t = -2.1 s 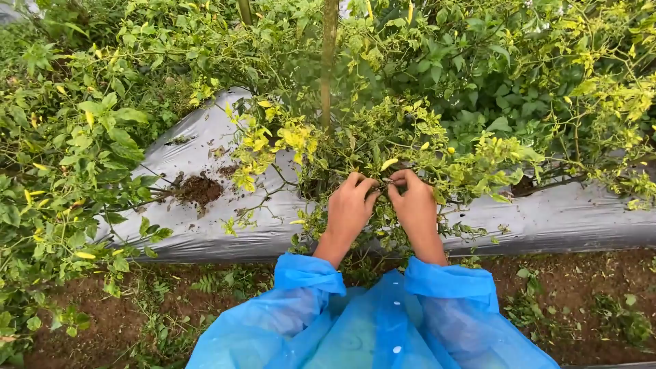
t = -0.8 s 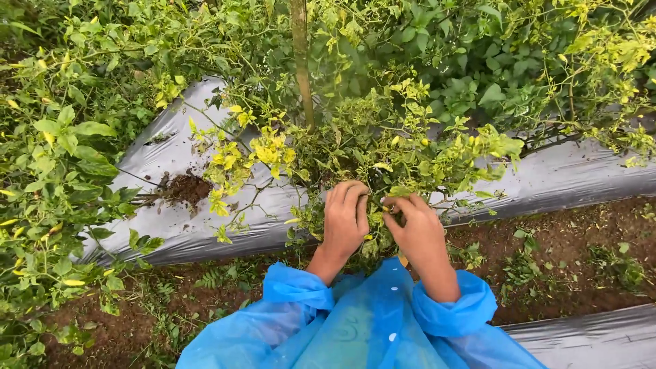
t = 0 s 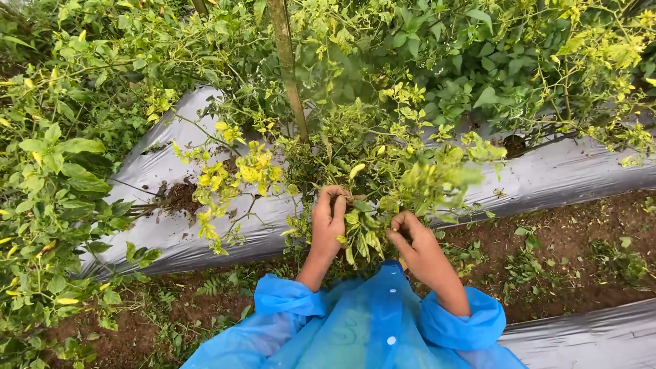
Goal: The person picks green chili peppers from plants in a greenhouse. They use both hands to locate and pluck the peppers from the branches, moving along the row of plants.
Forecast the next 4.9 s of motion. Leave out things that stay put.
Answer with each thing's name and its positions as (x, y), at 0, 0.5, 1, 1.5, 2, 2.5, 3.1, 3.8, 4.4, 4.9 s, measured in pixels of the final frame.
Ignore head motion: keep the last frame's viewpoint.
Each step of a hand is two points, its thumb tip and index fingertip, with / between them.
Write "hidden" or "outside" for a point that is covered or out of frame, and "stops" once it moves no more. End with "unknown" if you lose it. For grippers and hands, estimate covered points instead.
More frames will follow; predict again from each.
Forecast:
left hand: (339, 197)/(344, 197) (348, 203)/(355, 206) (355, 211)/(360, 215) (363, 228)/(363, 231) (355, 214)/(358, 215) (358, 220)/(360, 216) (325, 216)/(335, 210) (324, 213)/(317, 197) (325, 222)/(323, 220) (333, 238)/(324, 232)
right hand: (392, 233)/(394, 235) (385, 253)/(381, 256) (361, 197)/(362, 192) (366, 218)/(369, 230) (380, 223)/(366, 232) (384, 228)/(373, 221) (379, 222)/(375, 214) (395, 214)/(388, 220) (402, 222)/(392, 221) (449, 231)/(443, 218)

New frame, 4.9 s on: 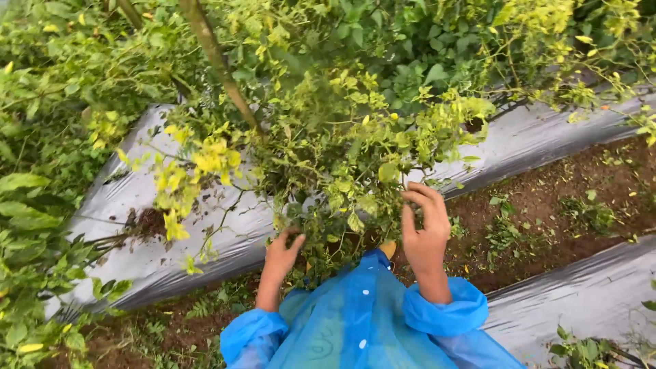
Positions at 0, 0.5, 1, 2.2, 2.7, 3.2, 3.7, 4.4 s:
left hand: (304, 234)/(297, 230) (278, 240)/(278, 229) (286, 247)/(281, 230) (332, 297)/(329, 297) (313, 304)/(314, 304) (291, 285)/(290, 294) (291, 282)/(295, 281) (285, 293)/(295, 291)
right hand: (410, 206)/(401, 194) (426, 231)/(437, 217) (383, 249)/(367, 252) (335, 269)/(337, 255) (332, 268)/(332, 266) (340, 270)/(343, 278) (348, 279)/(351, 271) (345, 294)/(335, 292)

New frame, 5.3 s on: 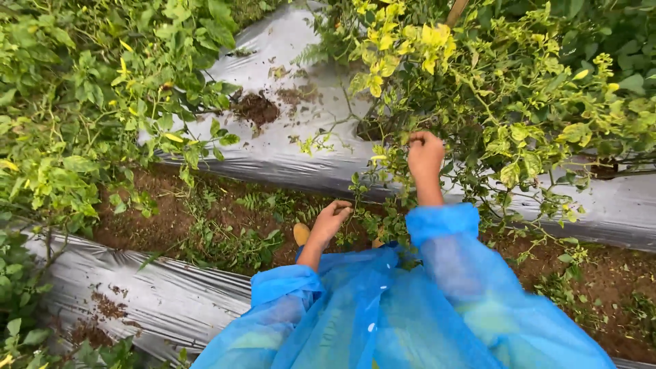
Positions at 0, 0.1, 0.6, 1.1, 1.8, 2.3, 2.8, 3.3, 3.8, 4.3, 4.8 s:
left hand: (349, 209)/(349, 205) (352, 207)/(352, 203) (359, 208)/(359, 205) (368, 189)/(370, 188) (262, 167)/(269, 163) (164, 146)/(172, 139) (150, 93)/(147, 91) (181, 116)/(182, 128) (167, 125)/(181, 136) (186, 151)/(187, 158) (182, 157)/(177, 168)
right hand: (417, 143)/(407, 139) (412, 138)/(404, 134) (406, 140)/(405, 143) (426, 148)/(425, 147) (345, 136)/(345, 135) (172, 85)/(153, 73) (191, 103)/(187, 98) (197, 128)/(192, 126) (186, 136)/(181, 140) (150, 101)/(145, 97) (188, 96)/(193, 88)

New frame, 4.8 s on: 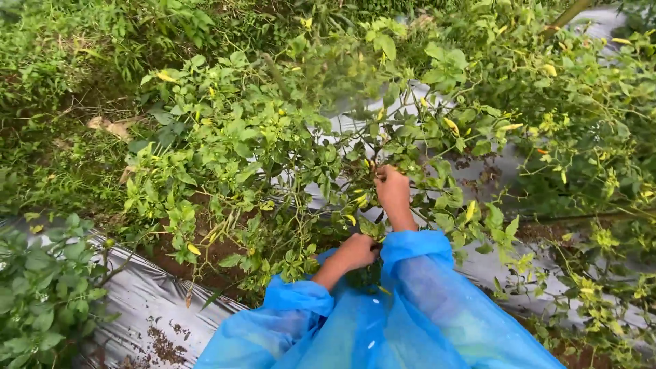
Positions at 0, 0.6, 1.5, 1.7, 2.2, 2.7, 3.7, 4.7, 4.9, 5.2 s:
leafy chili branch with a pale yellow pepper: (474, 221) (474, 221) (483, 173) (487, 173) (431, 223) (431, 223) (431, 223) (428, 237) (423, 239) (432, 232)
left hand: (377, 250)/(370, 259) (362, 257)/(353, 264) (341, 264)/(334, 270) (330, 271)/(328, 274) (319, 285)/(318, 286) (313, 273)/(311, 276) (333, 258)/(332, 262) (430, 221)/(432, 227) (428, 230)/(425, 240) (432, 228)/(440, 227)
right hand: (375, 181)/(378, 174) (386, 213)/(382, 199) (467, 180)/(463, 179) (496, 180)/(492, 174) (463, 121)/(456, 127) (480, 114)/(472, 110) (474, 142)/(471, 142) (460, 103)/(460, 81) (462, 104)/(451, 89) (461, 115)/(460, 117)

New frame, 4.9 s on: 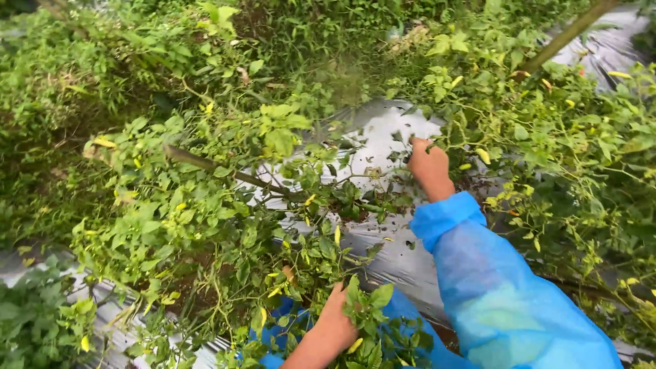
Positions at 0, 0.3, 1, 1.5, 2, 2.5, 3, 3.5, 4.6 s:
leafy chili branch with a pale yellow pepper: (366, 318) (368, 318) (372, 344) (370, 339) (371, 345) (370, 349) (365, 347) stops
left hand: (369, 311)/(365, 323) (364, 318)/(373, 316) (350, 341)/(348, 351) (350, 335)/(352, 344) (349, 339)/(359, 341) (348, 342)/(358, 342) (347, 344)/(358, 329) (351, 338)/(354, 342) (354, 327)/(356, 332)
right hand: (423, 156)/(412, 138) (421, 170)/(421, 170) (363, 152)/(361, 133) (371, 153)/(371, 156) (349, 178)/(358, 149) (358, 169)/(371, 176) (424, 132)/(416, 143) (362, 168)/(367, 168) (322, 217)/(316, 201)

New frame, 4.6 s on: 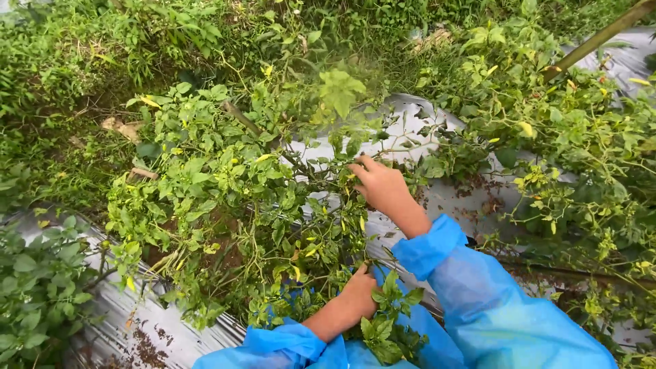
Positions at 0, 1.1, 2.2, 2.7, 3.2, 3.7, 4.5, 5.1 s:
leafy chili branch with a pale yellow pepper: (390, 307) (412, 319) (372, 311) (307, 245) stops
left hand: (373, 298)/(375, 302) (383, 293)/(382, 305) (388, 298)/(379, 293) (275, 295)/(282, 275) (242, 291)/(248, 270) (232, 286)/(239, 266) (255, 280)/(262, 259) (237, 277)/(248, 256)
right hand: (356, 186)/(353, 170) (442, 156)/(438, 171) (373, 179)/(368, 184) (326, 253)/(328, 245) (323, 245)/(328, 248) (311, 271)/(306, 265) (310, 225)/(310, 245) (306, 257)/(299, 249)

